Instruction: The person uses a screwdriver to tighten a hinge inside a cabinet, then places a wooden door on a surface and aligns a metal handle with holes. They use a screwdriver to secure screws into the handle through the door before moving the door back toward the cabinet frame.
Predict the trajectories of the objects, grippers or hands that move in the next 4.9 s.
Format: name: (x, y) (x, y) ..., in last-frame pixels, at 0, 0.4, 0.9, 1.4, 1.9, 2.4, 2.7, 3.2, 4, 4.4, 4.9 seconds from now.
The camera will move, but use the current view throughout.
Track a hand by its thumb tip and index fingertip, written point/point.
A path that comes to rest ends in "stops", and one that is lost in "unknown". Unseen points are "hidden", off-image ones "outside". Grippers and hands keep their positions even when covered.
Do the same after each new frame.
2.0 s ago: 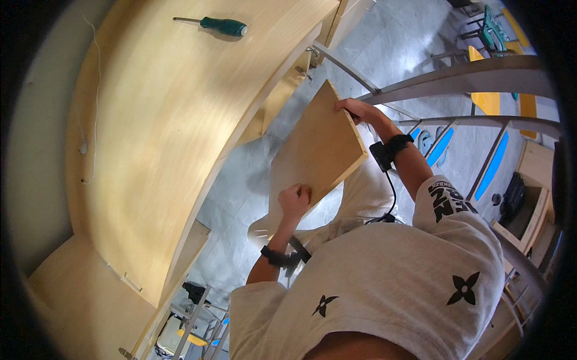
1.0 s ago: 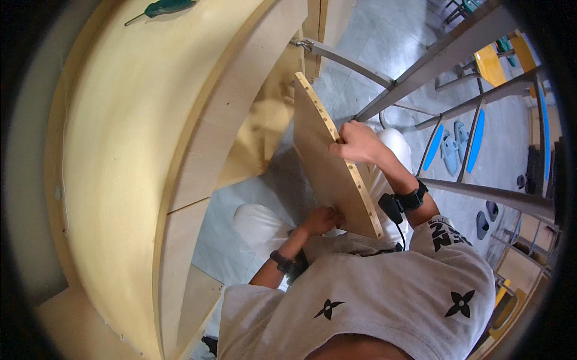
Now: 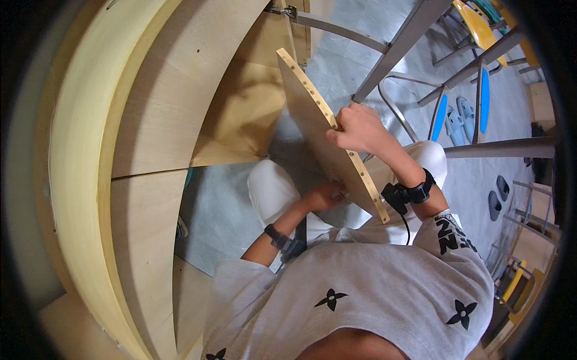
wooden cabinet door: (325, 144) (304, 157) (296, 164) (307, 162) (312, 162) (316, 148) (313, 152) (304, 147) (325, 148) (368, 135) (357, 115)
left hand: (343, 196)/(343, 186) (296, 153)/(298, 143) (287, 178)/(278, 155) (256, 192)/(257, 168) (253, 198)/(259, 172) (248, 200)/(256, 173) (242, 209)/(249, 179) (238, 207)/(244, 177) (237, 180)/(247, 165) (251, 144)/(267, 141) (305, 134)/(321, 133)
right hand: (331, 134)/(351, 130) (313, 147)/(339, 148) (360, 112)/(378, 127) (382, 106)/(394, 115) (390, 115)/(397, 128) (399, 116)/(401, 129) (392, 118)/(396, 131) (387, 140)/(394, 150) (408, 189)/(401, 169) (456, 171)/(463, 170) (403, 142)/(442, 143)

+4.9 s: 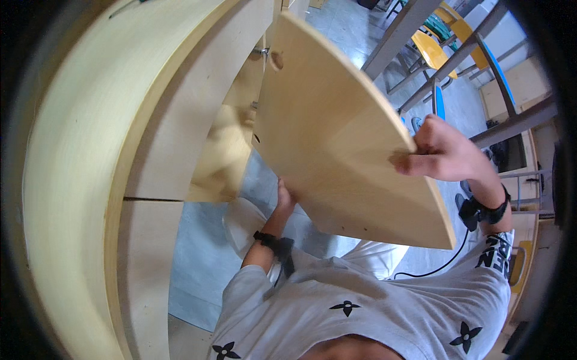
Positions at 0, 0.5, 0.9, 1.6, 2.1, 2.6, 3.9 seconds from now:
wooden cabinet door: (338, 148) (311, 165) (308, 163) (310, 175) (309, 175) (309, 177) (345, 115)
left hand: (279, 175)/(294, 173) (280, 197)/(273, 198) (280, 205)/(274, 204) (333, 149)/(314, 115) (330, 145)/(319, 113) (332, 147)/(320, 118) (259, 230)/(250, 216)
right hand: (404, 162)/(431, 157) (340, 159)/(358, 157) (335, 174)/(357, 170) (311, 53)/(339, 74) (71, 46)/(50, 69) unknown

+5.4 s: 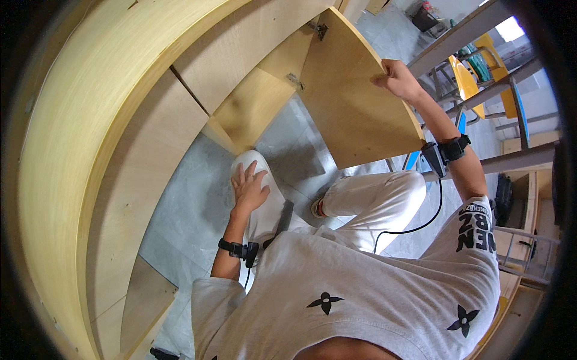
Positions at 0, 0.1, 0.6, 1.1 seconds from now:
wooden cabinet door: (356, 97) (355, 97) (358, 95) (365, 84)
right hand: (375, 80)/(379, 77) (374, 80)/(379, 78) (379, 77)/(382, 75) (402, 80)/(407, 77)

